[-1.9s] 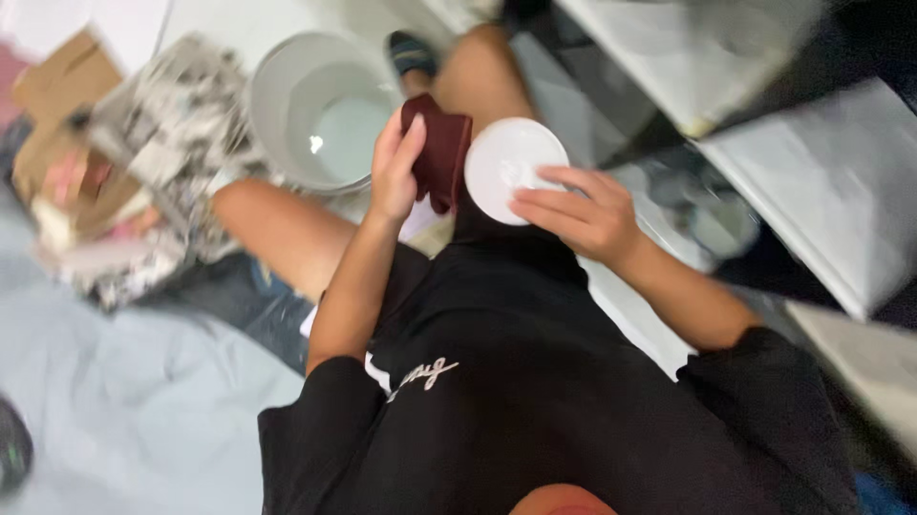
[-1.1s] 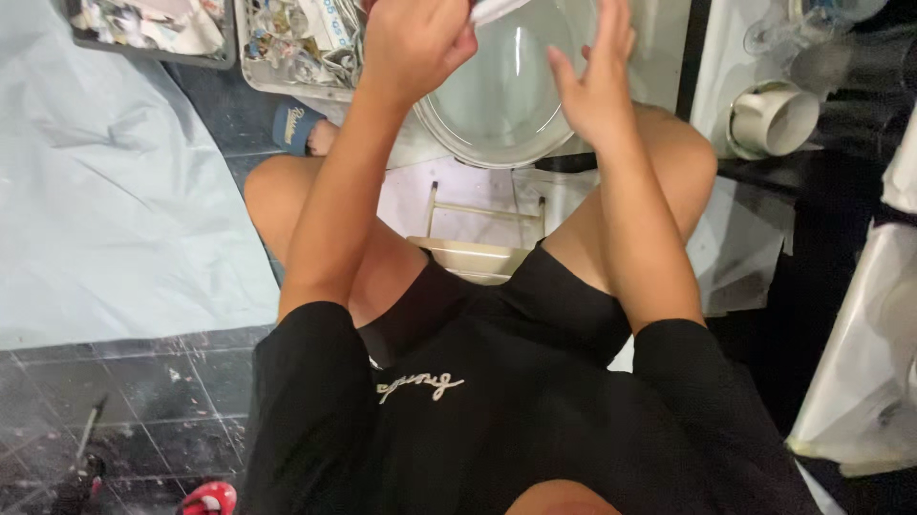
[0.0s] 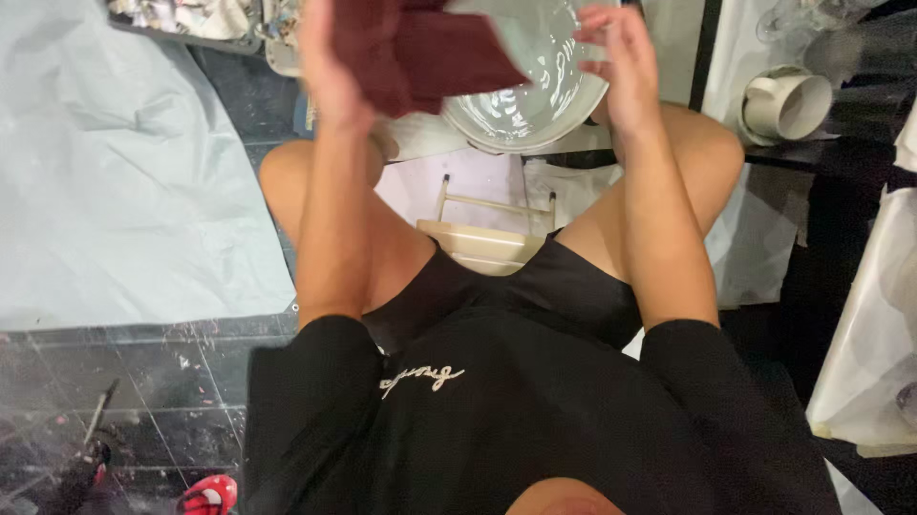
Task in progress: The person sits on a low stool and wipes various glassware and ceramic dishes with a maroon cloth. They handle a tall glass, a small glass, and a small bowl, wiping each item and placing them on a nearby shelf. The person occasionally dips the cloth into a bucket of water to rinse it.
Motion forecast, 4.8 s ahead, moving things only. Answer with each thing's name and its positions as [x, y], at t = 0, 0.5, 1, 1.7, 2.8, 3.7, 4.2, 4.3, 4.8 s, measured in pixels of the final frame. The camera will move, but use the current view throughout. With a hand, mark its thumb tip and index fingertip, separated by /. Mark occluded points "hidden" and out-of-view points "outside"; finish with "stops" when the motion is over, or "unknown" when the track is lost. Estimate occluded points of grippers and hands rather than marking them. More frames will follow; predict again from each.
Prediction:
maroon cloth: [415, 54] [375, 22] [381, 26] [412, 20] [399, 108] [413, 114] [428, 97] [438, 97] [455, 72]
small white bowl: hidden hidden hidden hidden [487, 86] [484, 114] [489, 122] [482, 127] hidden
left hand: outside outside [333, 1]/[360, 2] [366, 10]/[393, 10] [358, 52]/[392, 68] [376, 64]/[408, 76] [393, 68]/[420, 67] [404, 72]/[430, 72] [442, 156]/[452, 149]
right hand: [612, 24]/[592, 31] [466, 34]/[480, 2] [470, 50]/[484, 30] [479, 48]/[484, 37] [517, 81]/[497, 57] [507, 104]/[494, 84] [503, 101]/[495, 87] [492, 104]/[484, 90] [485, 88]/[485, 65]

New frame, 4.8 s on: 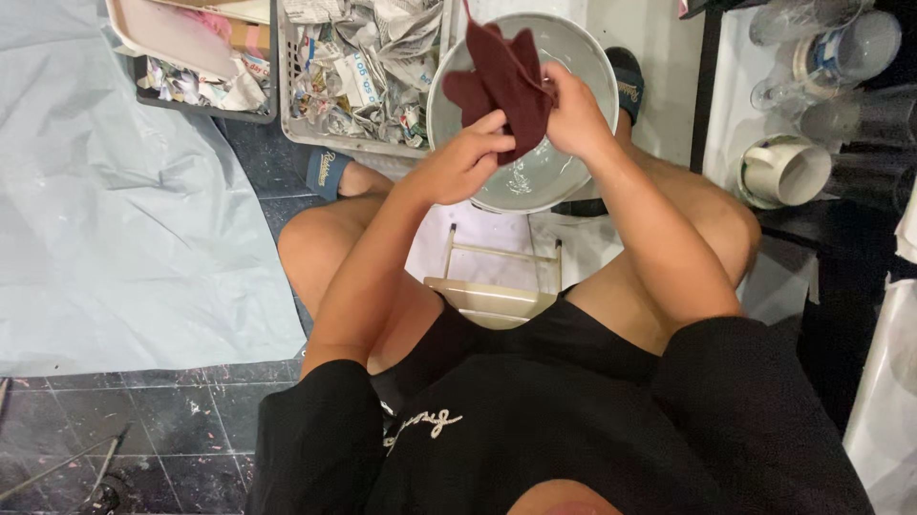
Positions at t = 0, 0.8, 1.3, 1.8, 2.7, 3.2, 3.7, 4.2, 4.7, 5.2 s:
maroon cloth: [504, 89] [497, 111] [511, 89] [507, 107] [505, 94] [537, 109] [529, 103] [502, 91] [498, 118] [492, 134]
left hand: [494, 165]/[505, 157] [478, 93]/[468, 93] [467, 85]/[455, 93] [488, 106]/[486, 86] [489, 85]/[486, 73] [538, 159]/[531, 154] [480, 77]/[480, 77] [475, 77]/[480, 79] [464, 120]/[449, 106] [472, 113]/[473, 107]
right hand: [527, 104]/[528, 83] [516, 92]/[512, 67] [560, 72]/[561, 69] [518, 109]/[516, 83] [535, 69]/[513, 69] [465, 94]/[462, 102] [492, 94]/[486, 85] [554, 84]/[548, 59] [508, 110]/[508, 95] [508, 103]/[508, 97]

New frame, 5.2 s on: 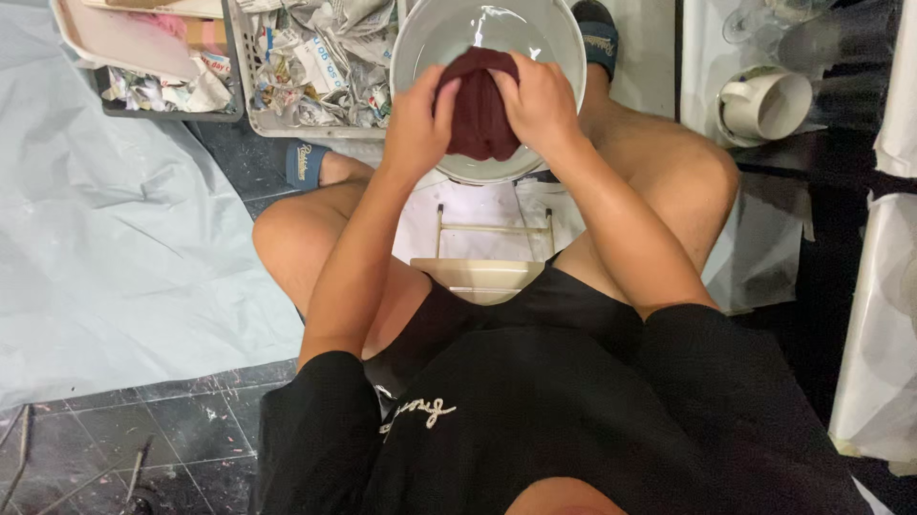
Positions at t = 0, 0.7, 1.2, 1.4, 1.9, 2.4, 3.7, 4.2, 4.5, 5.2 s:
maroon cloth: [479, 103] [468, 84] [472, 75] [475, 87] [467, 99] [468, 101] [465, 85] [481, 71] [506, 63] [549, 40]
small white bowl: hidden hidden hidden hidden hidden hidden hidden [436, 69] [468, 54] [433, 51]
left hand: [455, 83]/[456, 75] [448, 77]/[427, 81] [444, 76]/[442, 53] [460, 79]/[438, 78] [435, 75]/[438, 50] [460, 92]/[433, 81] [451, 73]/[418, 76] [485, 97]/[493, 61] [429, 79]/[421, 56] [376, 45]/[428, 57]
right hand: [493, 67]/[493, 61] [473, 69]/[484, 58] [484, 89]/[490, 58] [476, 96]/[486, 68] [479, 88]/[477, 81] [471, 114]/[473, 71] [473, 84]/[477, 72] [493, 92]/[487, 89] [508, 76]/[501, 64] [530, 60]/[542, 23]

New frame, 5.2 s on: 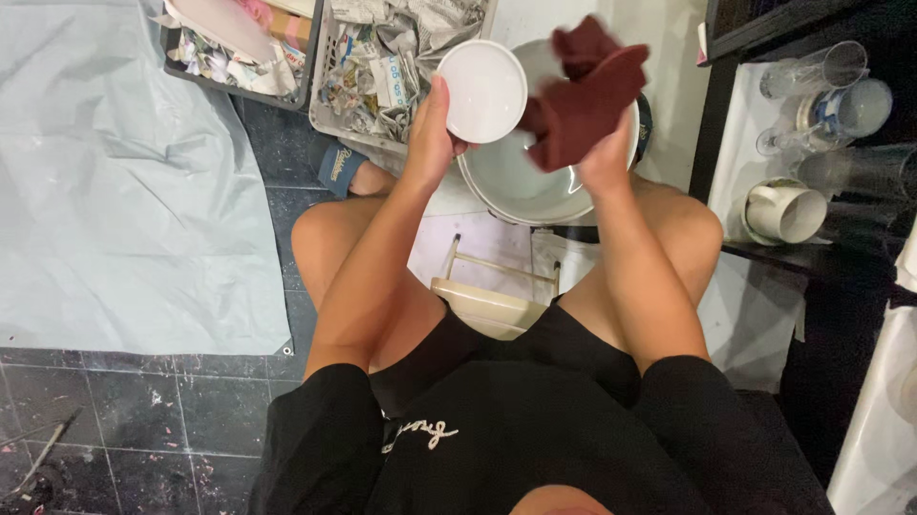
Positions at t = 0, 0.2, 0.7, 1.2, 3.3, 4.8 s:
maroon cloth: [585, 97] [622, 76] [499, 109] [556, 110] [761, 373] [742, 419]
small white bowl: [480, 92] [494, 93] [502, 96] [509, 98] hidden hidden
left hand: [431, 78]/[473, 96] [447, 81]/[489, 109] [471, 108]/[511, 104] [490, 65]/[503, 93] outside [787, 378]/[799, 373]
right hand: [566, 111]/[580, 82] [601, 104]/[592, 75] [490, 169]/[488, 122] [576, 147]/[566, 136] [778, 409]/[771, 367] [769, 444]/[741, 412]

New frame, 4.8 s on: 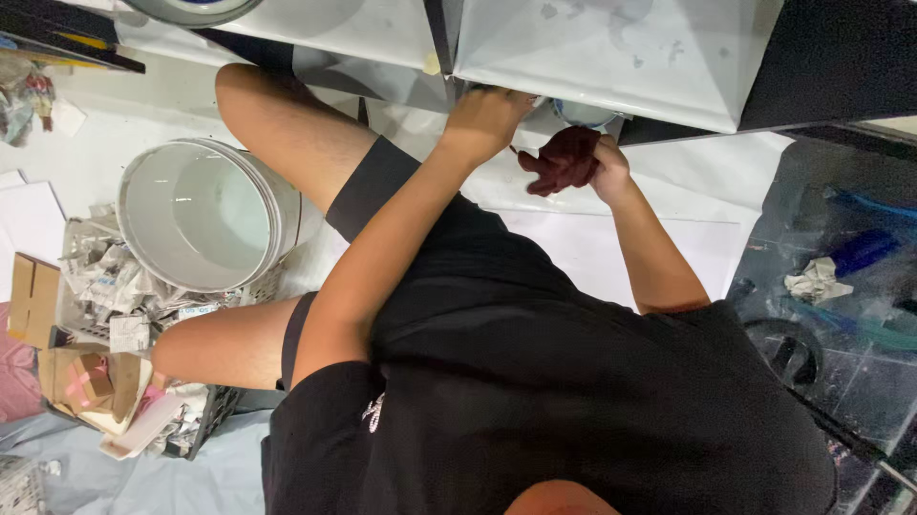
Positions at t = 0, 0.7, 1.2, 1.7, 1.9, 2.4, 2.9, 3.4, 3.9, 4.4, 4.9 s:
maroon cloth: [562, 160] [563, 190] [309, 177] [240, 246] [269, 245] [271, 238] [213, 199] [203, 236] [245, 244] [216, 276] [212, 253]
tall clear glass: hidden [469, 132] [163, 262] [214, 264] [250, 263] [252, 257] [203, 262] [178, 278] [181, 267] [205, 276] [174, 288]
left hand: [521, 110]/[523, 95] [469, 177]/[461, 174] [186, 284]/[166, 293] [136, 287]/[165, 260] [175, 270]/[234, 240] [191, 254]/[243, 238] [201, 244]/[160, 262] [212, 254]/[149, 244] [208, 266]/[162, 243] [232, 269]/[193, 240] [200, 269]/[146, 263]
right hand: [592, 140]/[557, 158] [597, 165]/[576, 184] [290, 150]/[279, 170] [221, 214]/[224, 242] [241, 222]/[250, 244] [241, 218]/[251, 237] [190, 171]/[185, 197] [220, 238]/[212, 245] [241, 239]/[246, 247] [248, 263]/[246, 269] [225, 242]/[227, 255]

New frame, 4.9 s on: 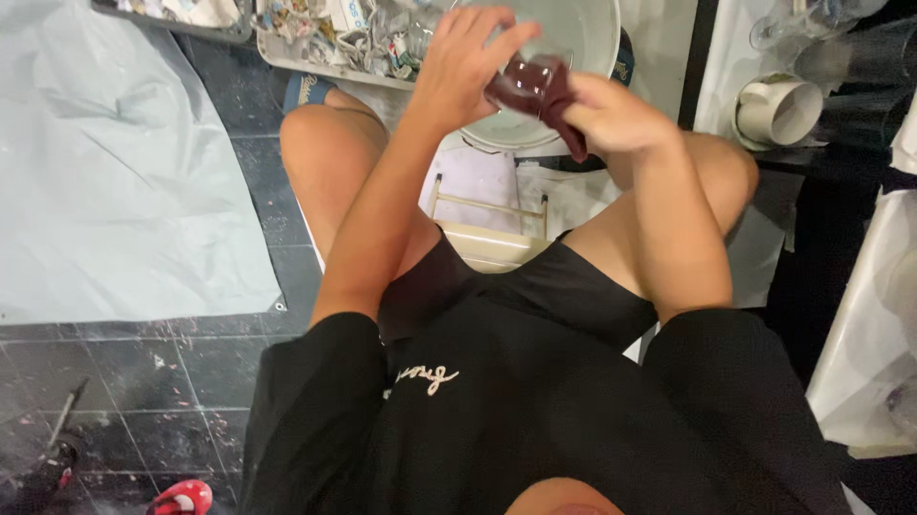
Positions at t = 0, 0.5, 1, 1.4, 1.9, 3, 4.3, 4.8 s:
maroon cloth: [539, 94] [661, 42] [476, 108] [466, 120] [501, 138] [561, 130] [606, 34] [651, 32]
tall clear glass: [487, 60] [505, 61] [471, 54] [470, 49] [445, 43] [552, 87] [471, 76] [477, 54]
left hand: [515, 83]/[526, 26] [493, 13]/outside [489, 53]/[483, 15] [487, 71]/outside [435, 81]/outside [557, 103]/[561, 31] [441, 39]/outside [505, 86]/[457, 8]
right hand: [560, 114]/[540, 115] [650, 61]/[630, 34] [482, 152]/[525, 38] [488, 145]/[495, 82] [525, 147]/[476, 125] [530, 152]/[556, 86] [630, 43]/outside [650, 35]/[697, 6]

